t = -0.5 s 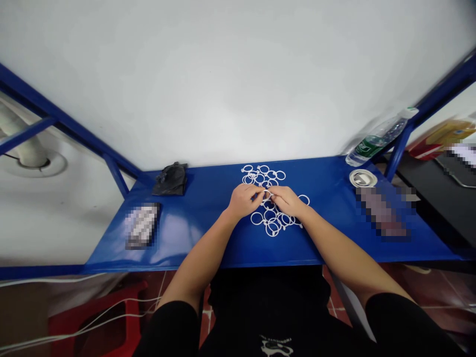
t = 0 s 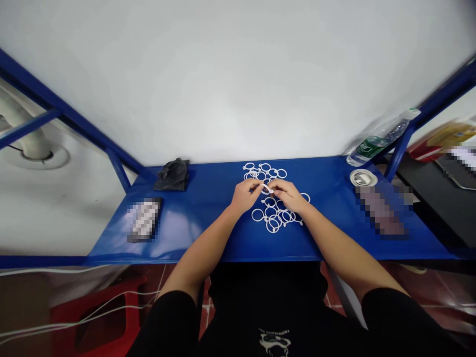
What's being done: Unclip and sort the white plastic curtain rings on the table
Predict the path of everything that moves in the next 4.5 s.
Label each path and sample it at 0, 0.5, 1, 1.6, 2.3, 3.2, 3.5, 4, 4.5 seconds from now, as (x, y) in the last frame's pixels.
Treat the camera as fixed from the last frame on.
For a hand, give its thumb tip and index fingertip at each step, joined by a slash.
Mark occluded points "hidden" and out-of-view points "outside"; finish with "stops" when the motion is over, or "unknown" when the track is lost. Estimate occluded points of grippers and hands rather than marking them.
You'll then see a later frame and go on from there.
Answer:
white plastic curtain ring: (269, 202) (269, 202) (269, 202) (269, 202) (268, 194) (263, 194) (262, 189) (261, 185) hidden
left hand: (263, 186)/(264, 187) (258, 184)/(260, 186) (268, 190)/(266, 191) (259, 185)/(255, 181) (264, 191)/(266, 190) (257, 193)/(259, 197) (256, 189)/(264, 191) (264, 192)/(266, 188) (266, 197)/(267, 191)
right hand: (273, 191)/(268, 192) (267, 191)/(262, 192) (276, 191)/(269, 195) (267, 198)/(263, 198) (271, 190)/(268, 190) (265, 194)/(261, 194) (271, 187)/(266, 185) (293, 172)/(290, 169) (296, 189)/(293, 183)

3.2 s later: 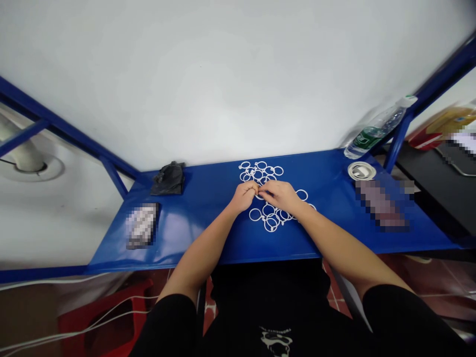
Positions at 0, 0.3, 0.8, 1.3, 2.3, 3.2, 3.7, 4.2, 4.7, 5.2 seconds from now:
white plastic curtain ring: hidden hidden (287, 195) (287, 195) (269, 192) (268, 189) (270, 188) (258, 181) hidden hidden
white plastic curtain ring: hidden hidden hidden hidden hidden hidden hidden (286, 198) (268, 191) (266, 190)
left hand: (253, 192)/(255, 196) (251, 188)/(259, 189) (260, 191)/(262, 187) (262, 195)/(263, 189) (268, 199)/(268, 197) (262, 192)/(263, 192) (266, 191)/(267, 190) (259, 189)/(259, 185) (269, 198)/(267, 196) (263, 193)/(264, 195)
right hand: (260, 192)/(257, 193) (266, 186)/(261, 184) (287, 169)/(285, 166) (292, 185)/(290, 180) (273, 193)/(270, 191) (274, 190)/(263, 189) (278, 184)/(266, 185) (284, 194)/(279, 193) (272, 191)/(269, 189) (270, 191)/(263, 191)

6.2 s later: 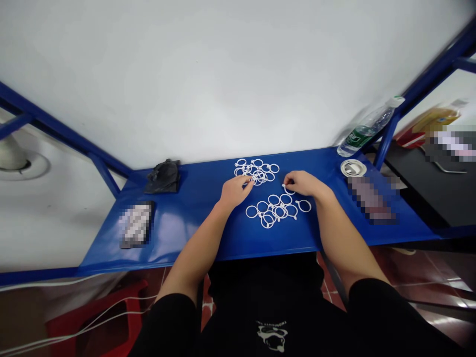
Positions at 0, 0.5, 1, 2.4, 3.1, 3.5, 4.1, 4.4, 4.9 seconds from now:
white plastic curtain ring: (289, 188) (260, 184) (263, 188) hidden hidden hidden hidden hidden hidden
white plastic curtain ring: hidden hidden hidden (268, 186) (266, 193) (259, 189) (260, 180) (266, 175) hidden
white plastic curtain ring: hidden hidden hidden hidden hidden (251, 204) (251, 204) (251, 204) (257, 192)
left hand: (252, 182)/(253, 179) (260, 188)/(257, 193) (261, 189)/(258, 194) (262, 190)/(265, 184) (261, 190)/(266, 188) (255, 190)/(260, 188) (251, 185)/(256, 176) (251, 200)/(258, 194) (254, 187)/(260, 187)
right hand: (288, 186)/(285, 186) (264, 186)/(258, 179) (268, 188)/(266, 191) (269, 184)/(266, 183) (268, 189)/(264, 191) (261, 191)/(262, 191) (263, 187)/(266, 188) (270, 175)/(270, 174) (259, 190)/(260, 189)

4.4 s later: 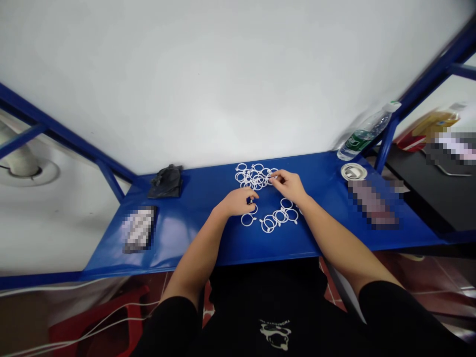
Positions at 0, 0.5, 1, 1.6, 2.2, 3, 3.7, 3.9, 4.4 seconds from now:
white plastic curtain ring: (252, 208) (257, 197) (258, 191) (261, 197) (258, 193) (266, 182) hidden hidden hidden
white plastic curtain ring: (247, 219) (247, 219) (247, 219) (247, 219) (247, 219) (247, 219) (246, 209) (251, 192) (261, 194)
left hand: (252, 204)/(258, 199) (255, 191)/(260, 191) (254, 190)/(260, 188) (256, 192)/(261, 192) (253, 193)/(258, 193) (249, 205)/(248, 200) (244, 206)/(246, 209) (248, 191)/(248, 191) (258, 192)/(259, 195)
right hand: (270, 179)/(271, 178) (259, 194)/(260, 193) (260, 192)/(261, 193) (261, 192)/(260, 193) (261, 193)/(259, 194) (266, 184)/(265, 178) (263, 188)/(261, 186) (260, 194)/(259, 190) (264, 194)/(264, 199)

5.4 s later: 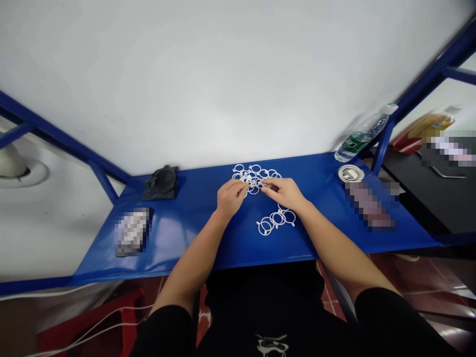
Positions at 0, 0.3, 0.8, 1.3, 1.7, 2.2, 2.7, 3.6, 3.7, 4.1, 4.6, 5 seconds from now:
white plastic curtain ring: (264, 229) (264, 229) (257, 217) (263, 195) (258, 192) (255, 191) (252, 192) (253, 190) (254, 191) (258, 190) (262, 191) (264, 191)
left hand: (248, 185)/(249, 186) (246, 184)/(247, 185) (253, 190)/(252, 193) (257, 197)/(259, 193) (257, 196)/(261, 192) (251, 190)/(254, 187) (247, 190)/(252, 188) (247, 185)/(248, 188) (249, 187)/(251, 190) (254, 192)/(259, 189) (257, 194)/(262, 190) (259, 196)/(267, 197)
right hand: (261, 190)/(259, 184) (259, 224)/(253, 210) (264, 206)/(263, 209) (263, 190)/(263, 190) (262, 189)/(258, 189) (258, 195)/(256, 191) (257, 196)/(254, 194) (258, 193)/(254, 187) (259, 193)/(255, 193) (264, 187)/(262, 190) (267, 188)/(265, 192) (270, 189)/(264, 192)

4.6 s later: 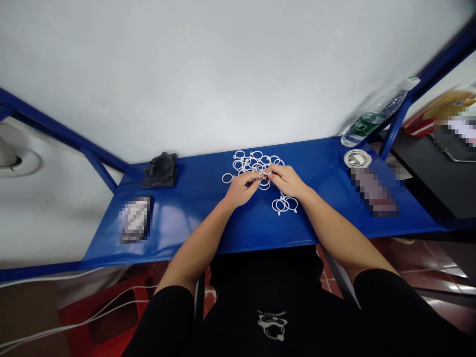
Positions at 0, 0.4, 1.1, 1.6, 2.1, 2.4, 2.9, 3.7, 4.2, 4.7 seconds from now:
white plastic curtain ring: (264, 178) (266, 178) (248, 177) hidden hidden hidden hidden hidden hidden hidden
white plastic curtain ring: hidden hidden (285, 191) (277, 186) (277, 186) (274, 184) (265, 178) (261, 178) (252, 175) (246, 174)
white plastic curtain ring: hidden hidden hidden (278, 199) (278, 199) (278, 199) (278, 199) (278, 199) (272, 196) (271, 181)
left hand: (259, 181)/(264, 177) (261, 183)/(269, 184) (251, 177)/(251, 175) (264, 190)/(267, 185) (265, 189)/(265, 190) (265, 189)/(266, 182) (260, 181)/(265, 175) (261, 180)/(263, 177) (252, 179)/(255, 180) (237, 176)/(241, 180)
right hand: (269, 175)/(267, 179) (272, 176)/(265, 179) (281, 189)/(279, 187) (277, 183)/(277, 184) (277, 183)/(277, 185) (275, 180)/(275, 182) (269, 176)/(268, 177) (266, 177)/(264, 178) (273, 194)/(270, 196) (275, 178)/(263, 172)

